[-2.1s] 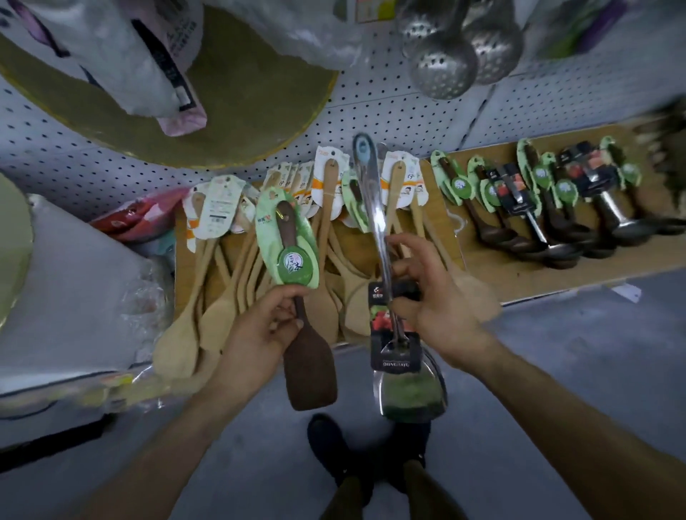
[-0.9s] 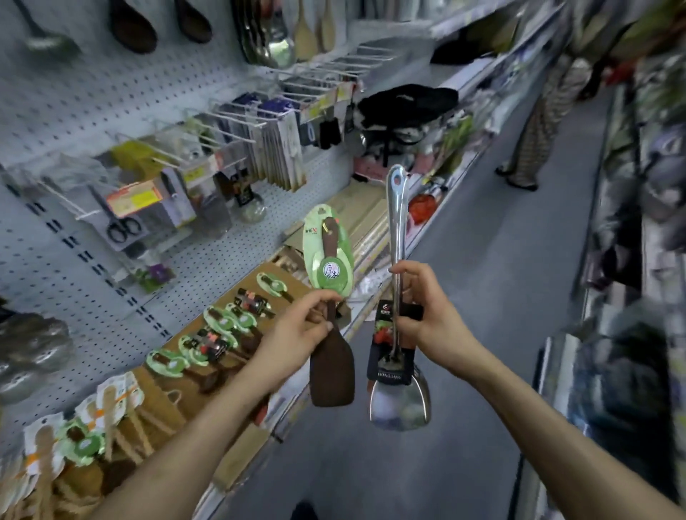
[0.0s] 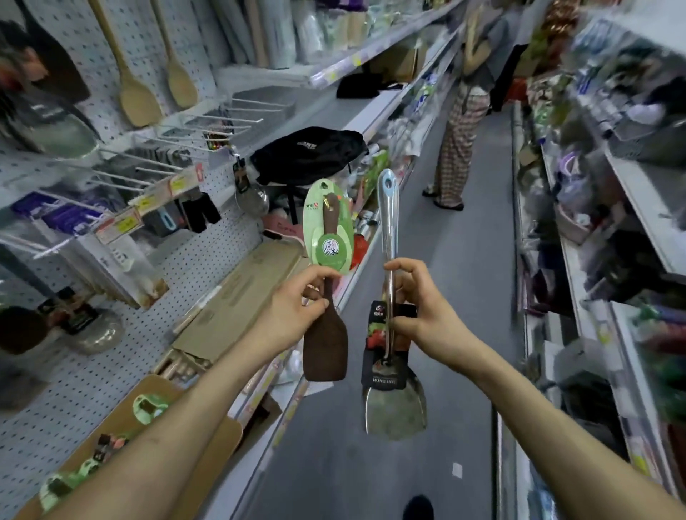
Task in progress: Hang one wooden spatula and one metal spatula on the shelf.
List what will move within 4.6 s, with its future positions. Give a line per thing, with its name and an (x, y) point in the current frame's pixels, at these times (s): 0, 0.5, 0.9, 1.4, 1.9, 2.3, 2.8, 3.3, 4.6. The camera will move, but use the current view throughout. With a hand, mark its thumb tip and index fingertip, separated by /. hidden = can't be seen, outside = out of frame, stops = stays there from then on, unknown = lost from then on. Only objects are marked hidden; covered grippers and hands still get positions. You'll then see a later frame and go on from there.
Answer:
metal spatula with black label: (390, 306) (330, 203) (260, 161) (161, 96) (78, 15) (65, 34) (13, 25) outside outside
dark wooden spatula with green card: (328, 284) (276, 207) (195, 154) (107, 97) (28, 49) outside outside (2, 43) outside
left hand: (321, 304)/(339, 279) (276, 230)/(274, 191) (200, 183)/(184, 133) (109, 141)/(63, 62) (29, 100)/outside (5, 103)/outside outside (15, 90)/outside (133, 33)/outside
right hand: (399, 323)/(388, 270) (342, 215)/(319, 163) (266, 168)/(237, 98) (177, 103)/outside (102, 21)/outside (87, 37)/outside (43, 36)/outside outside outside

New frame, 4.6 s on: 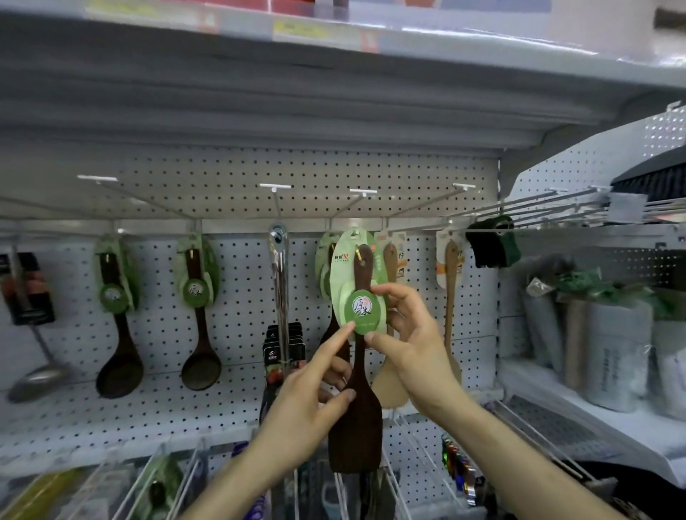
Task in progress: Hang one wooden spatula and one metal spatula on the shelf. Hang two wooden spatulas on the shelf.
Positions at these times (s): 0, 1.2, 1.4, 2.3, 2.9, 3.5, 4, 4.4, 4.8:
dark wooden spatula with green card: (359, 352) (339, 302) (341, 304) (332, 314) hidden hidden hidden hidden hidden
left hand: (357, 388)/(352, 320) (334, 347)/(330, 310) (338, 348)/(331, 310) (133, 452)/(75, 410) unknown
right hand: (371, 337)/(377, 295) (344, 301)/(345, 272) (345, 301)/(346, 271) (192, 436)/(192, 373) unknown

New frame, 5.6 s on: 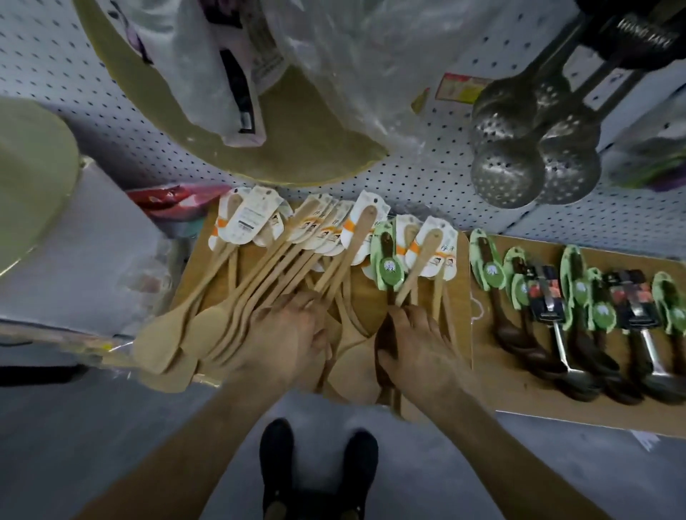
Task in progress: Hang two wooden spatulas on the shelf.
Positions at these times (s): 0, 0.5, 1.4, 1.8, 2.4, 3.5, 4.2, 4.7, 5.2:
dark wooden spatula with green card: (390, 303) (394, 302) (416, 393) outside hidden hidden hidden hidden hidden
light wooden spatula with white card: (334, 287) (335, 283) (320, 357) outside hidden hidden hidden hidden hidden
left hand: (324, 327)/(330, 298) (335, 291)/(349, 261) (312, 357)/(344, 331) (481, 515)/(559, 502) unknown
right hand: (378, 347)/(390, 303) (397, 313)/(398, 276) (409, 410)/(414, 374) outside unknown

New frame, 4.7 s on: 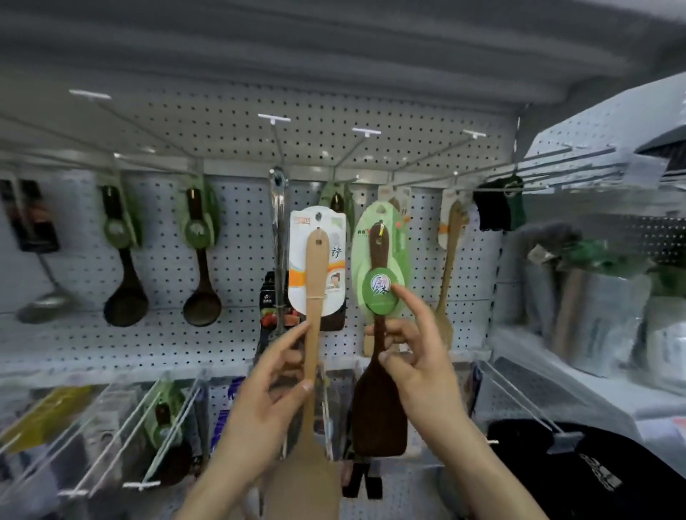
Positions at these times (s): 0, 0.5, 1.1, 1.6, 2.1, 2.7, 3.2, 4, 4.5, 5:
dark wooden spatula with green card: (379, 329) (358, 285) (345, 282) (336, 264) stops
light wooden spatula with white card: (311, 370) (295, 336) (285, 339) (282, 334) (356, 321) (467, 312) (463, 308) (404, 269) (404, 267) (419, 287)
left hand: (310, 380)/(307, 325) (291, 351)/(286, 298) (284, 347)/(279, 295) (282, 344)/(281, 292) (350, 340)/(350, 289) (446, 332)/(454, 276) (440, 321)/(442, 267) (388, 289)/(394, 246) (392, 302)/(392, 258) (248, 467)/(242, 406)
right hand: (388, 356)/(392, 289) (368, 314)/(372, 247) (352, 303)/(358, 248) (348, 282)/(348, 235) (373, 283)/(380, 245) (455, 264)/(471, 224) (453, 256)/(466, 220) (414, 249)/(410, 219) (440, 278)/(433, 250) (278, 420)/(254, 388)

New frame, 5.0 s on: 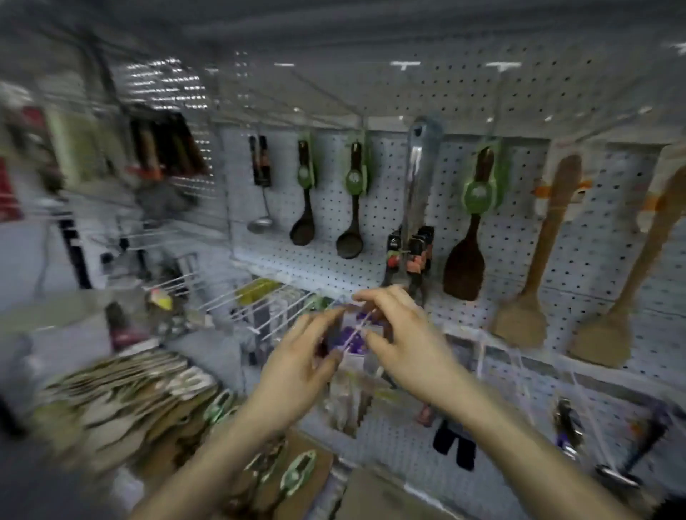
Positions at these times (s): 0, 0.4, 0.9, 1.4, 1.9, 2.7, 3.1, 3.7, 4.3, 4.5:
light wooden spatula with white card: hidden hidden hidden (141, 394) (141, 394) (141, 394) (141, 394) (145, 396) (127, 385) (112, 387)
light wooden spatula with white card: hidden hidden hidden (148, 405) (148, 405) (148, 405) (148, 405) (152, 405) (138, 407) (115, 408)
left hand: (339, 351)/(344, 307) outside outside outside outside (18, 352)/(39, 339) (76, 374)/(95, 367) (144, 397)/(161, 394) (127, 388)/(143, 378) (110, 393)/(130, 380)
right hand: (365, 325)/(353, 294) (37, 432)/(24, 394) outside outside outside (25, 367)/(52, 352) (80, 395)/(104, 385) (145, 406)/(160, 403) (137, 409)/(153, 398) (112, 412)/(133, 396)

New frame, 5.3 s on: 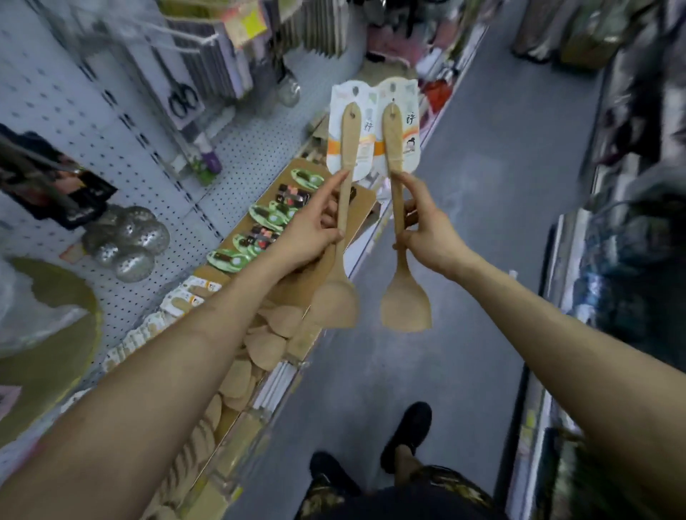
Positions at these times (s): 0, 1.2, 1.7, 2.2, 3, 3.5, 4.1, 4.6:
light wooden spatula with white card: (343, 209) (500, 23) outside outside outside outside outside outside
light wooden spatula with white card: (399, 209) (545, 28) outside outside outside outside outside outside
left hand: (338, 239)/(349, 175) (495, 41)/outside outside outside outside outside outside outside
right hand: (408, 233)/(394, 175) (543, 48)/outside outside outside outside outside outside outside

